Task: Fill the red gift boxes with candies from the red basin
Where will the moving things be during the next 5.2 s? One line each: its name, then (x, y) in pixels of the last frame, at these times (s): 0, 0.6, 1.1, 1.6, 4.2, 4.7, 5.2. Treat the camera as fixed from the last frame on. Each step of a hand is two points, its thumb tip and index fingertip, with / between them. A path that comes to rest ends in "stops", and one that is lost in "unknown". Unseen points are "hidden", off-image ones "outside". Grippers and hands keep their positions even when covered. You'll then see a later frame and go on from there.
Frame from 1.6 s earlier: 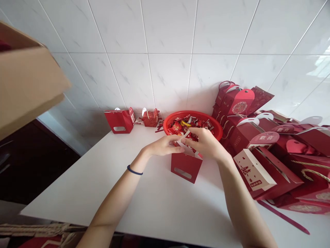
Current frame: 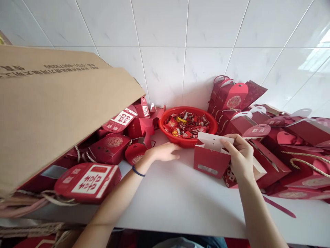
red gift box with window: (212, 157) (207, 162) (207, 164) (205, 160) hidden hidden hidden
red gift box with rounded flaps: hidden hidden hidden hidden (35, 167) (97, 171) (194, 177)
left hand: (179, 156)/(184, 153) (177, 156)/(180, 154) (211, 147)/(216, 146) (201, 150)/(201, 129) unknown
right hand: (222, 138)/(224, 140) (217, 144)/(219, 145) (216, 143)/(216, 146) (218, 142)/(214, 144) unknown

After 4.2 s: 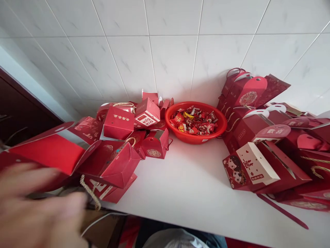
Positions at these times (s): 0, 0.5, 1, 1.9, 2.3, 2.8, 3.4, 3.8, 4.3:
red gift box with rounded flaps: (52, 150) (106, 159) (198, 174) (191, 172) (188, 172) (193, 170) stops

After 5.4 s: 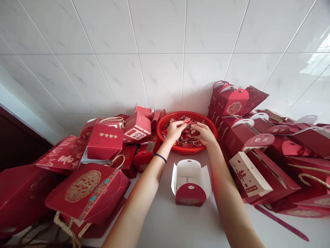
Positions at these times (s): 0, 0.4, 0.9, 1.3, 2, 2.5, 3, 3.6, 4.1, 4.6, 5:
red gift box with rounded flaps: (190, 185) (190, 185) (190, 185) (190, 185) (190, 185) (190, 185) (190, 185) (190, 185) (190, 185) (191, 181) (189, 170)
handful of red wrapped candies: (193, 129) (206, 124) (206, 125) (202, 124) (207, 123) (207, 122) (206, 124) (219, 112) (224, 120) (198, 142) (189, 151)
red wrapped candy: hidden hidden hidden hidden hidden hidden (194, 131) (189, 143) (185, 164) hidden hidden
left hand: (185, 124)/(188, 122) (194, 142)/(197, 143) (194, 139)/(194, 138) (201, 124)/(197, 121) unknown
right hand: (190, 125)/(192, 124) (207, 119)/(209, 117) (207, 118)/(207, 119) (203, 119)/(206, 121) (208, 118)/(211, 120) (209, 119)/(211, 120) (208, 119)/(210, 120) (224, 106)/(227, 109) (228, 111)/(232, 117) (198, 137)/(201, 141) (187, 147)/(193, 151)

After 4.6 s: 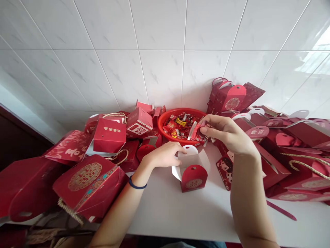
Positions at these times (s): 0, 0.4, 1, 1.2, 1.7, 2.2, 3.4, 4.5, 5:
red gift box with rounded flaps: (192, 172) (190, 162) (189, 164) (189, 164) (189, 162) (188, 162) (194, 176) hidden outside
handful of red wrapped candies: (199, 132) (191, 142) (190, 158) (188, 161) (189, 160) hidden hidden hidden hidden
left hand: (180, 162)/(189, 158) (187, 162)/(186, 149) (188, 172)/(187, 145) (187, 172)/(186, 144) (187, 163)/(184, 143) (182, 153)/(183, 146) (194, 170)/(195, 170) (197, 172)/(196, 177) (197, 172)/(196, 177)
right hand: (200, 128)/(202, 132) (189, 138)/(194, 142) (187, 147)/(184, 152) (189, 143)/(184, 147) (194, 172)/(190, 150) (193, 172)/(192, 158) (189, 185)/(195, 166) unknown

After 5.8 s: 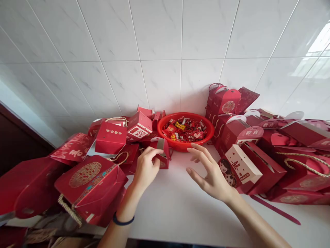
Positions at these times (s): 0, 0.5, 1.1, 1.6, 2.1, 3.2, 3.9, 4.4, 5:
small red gift box with red cord handles: (160, 153) (188, 168) (187, 168) (183, 172) (186, 171) (188, 170) stops
handful of red and yellow wrapped candies: hidden hidden hidden hidden hidden (182, 129) (190, 119) (181, 130) (180, 129)
left hand: (155, 158)/(164, 153) (198, 187)/(194, 191) (176, 172)/(184, 152) (176, 172)/(179, 154) (174, 165)/(174, 152) (173, 165)/(176, 156) (175, 167)/(178, 158) (176, 169)/(179, 159) (176, 170)/(179, 159)
right hand: (188, 168)/(186, 149) (191, 164)/(188, 163) (196, 176)/(189, 149) (193, 182)/(189, 155) (188, 121)/(187, 115) (178, 131)/(179, 129) (184, 116)/(183, 120) (176, 130)/(179, 130) (176, 130)/(178, 130)

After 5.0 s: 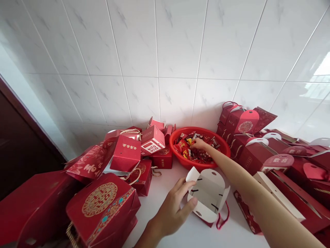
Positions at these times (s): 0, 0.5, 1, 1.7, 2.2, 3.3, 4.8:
small red gift box with red cord handles: (207, 196) (208, 195) (208, 196) (204, 196) (203, 196) (203, 195) (201, 202)
handful of red and yellow wrapped candies: (192, 144) (204, 147) (205, 137) (205, 176) (203, 196) hidden hidden
left hand: (197, 198)/(199, 184) (198, 200)/(200, 186) (197, 199)/(199, 186) (196, 199)/(194, 177) (195, 198)/(193, 176) (199, 209)/(199, 190) (196, 194)/(192, 177)
right hand: (188, 145)/(190, 145) (199, 148)/(202, 148) (194, 141)/(199, 143) (202, 182)/(211, 181) (199, 173)/(200, 177) (209, 189)/(209, 175) (229, 190)/(225, 195)

